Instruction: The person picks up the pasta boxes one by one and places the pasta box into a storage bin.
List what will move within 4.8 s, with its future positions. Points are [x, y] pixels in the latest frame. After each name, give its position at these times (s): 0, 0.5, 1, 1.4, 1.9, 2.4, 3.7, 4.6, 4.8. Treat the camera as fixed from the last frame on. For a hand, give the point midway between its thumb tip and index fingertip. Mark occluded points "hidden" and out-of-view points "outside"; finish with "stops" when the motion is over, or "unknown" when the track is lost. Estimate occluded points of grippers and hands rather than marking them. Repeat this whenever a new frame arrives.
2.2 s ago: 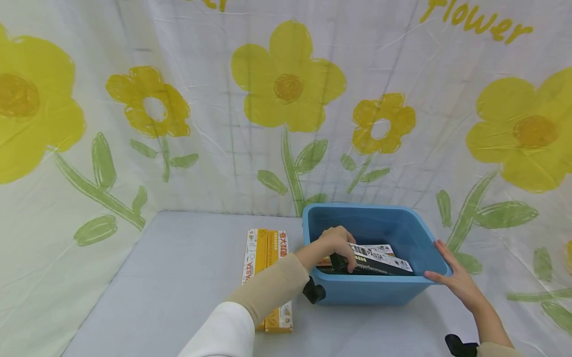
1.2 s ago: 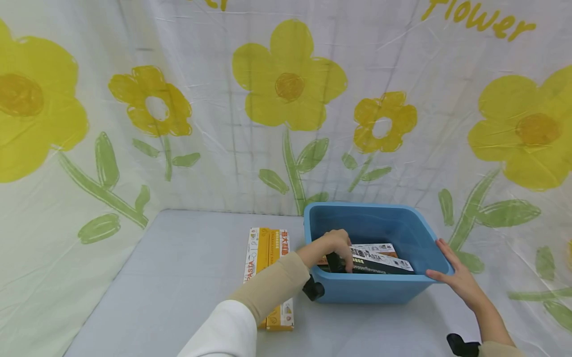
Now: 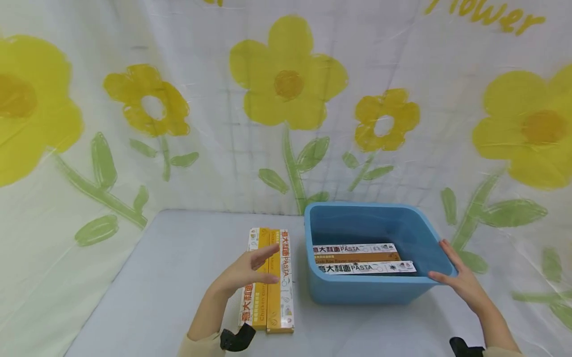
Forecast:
yellow and white pasta box: [256, 280] [256, 280] [259, 271] [258, 272] [256, 271] [248, 270] [248, 268] [248, 254] [253, 248]
left hand: [276, 262] [251, 292] [252, 309] [252, 314] [248, 311] [229, 306] [235, 295] [236, 282] [240, 277]

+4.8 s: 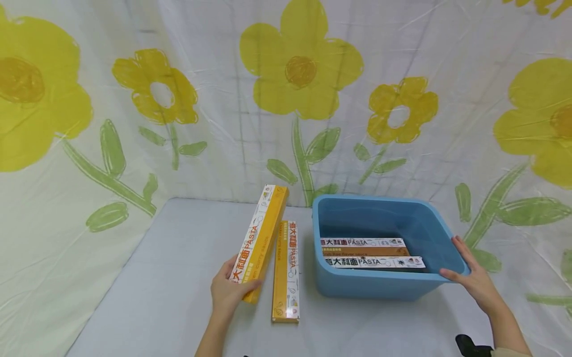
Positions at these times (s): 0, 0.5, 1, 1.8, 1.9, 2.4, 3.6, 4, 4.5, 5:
yellow and white pasta box: [259, 242] [274, 231] [294, 221] [332, 213] [340, 213] [347, 218] [368, 227] [372, 232] [377, 236] [376, 236]
left hand: [246, 268] [259, 258] [274, 248] [305, 231] [310, 229] [320, 223] [349, 227] [353, 226] [361, 232] [360, 232]

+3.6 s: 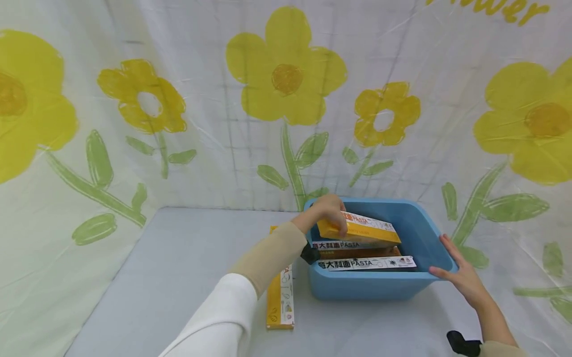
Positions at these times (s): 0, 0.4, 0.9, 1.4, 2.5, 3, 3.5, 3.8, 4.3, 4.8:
yellow and white pasta box: [358, 229] [362, 233] [368, 237] [367, 237] [359, 245] stops
left hand: [340, 229] [343, 228] [351, 234] [350, 233] [342, 224] [287, 278] [267, 335] [267, 313] [280, 311] [280, 300]

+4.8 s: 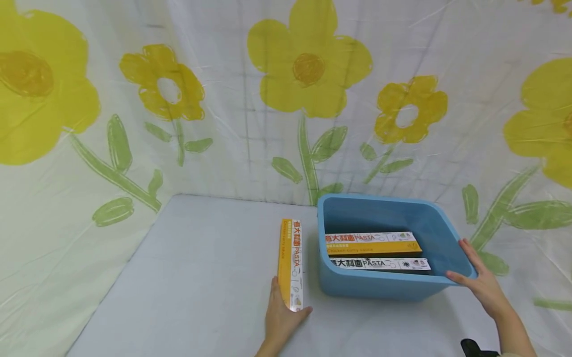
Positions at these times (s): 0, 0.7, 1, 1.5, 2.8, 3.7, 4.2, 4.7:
yellow and white pasta box: [290, 266] [285, 267] [275, 262] [269, 249] [322, 227] [373, 244] [385, 253] [385, 254]
left hand: [289, 293] [278, 291] [268, 288] [260, 276] [294, 249] [340, 250] [355, 251] [361, 249]

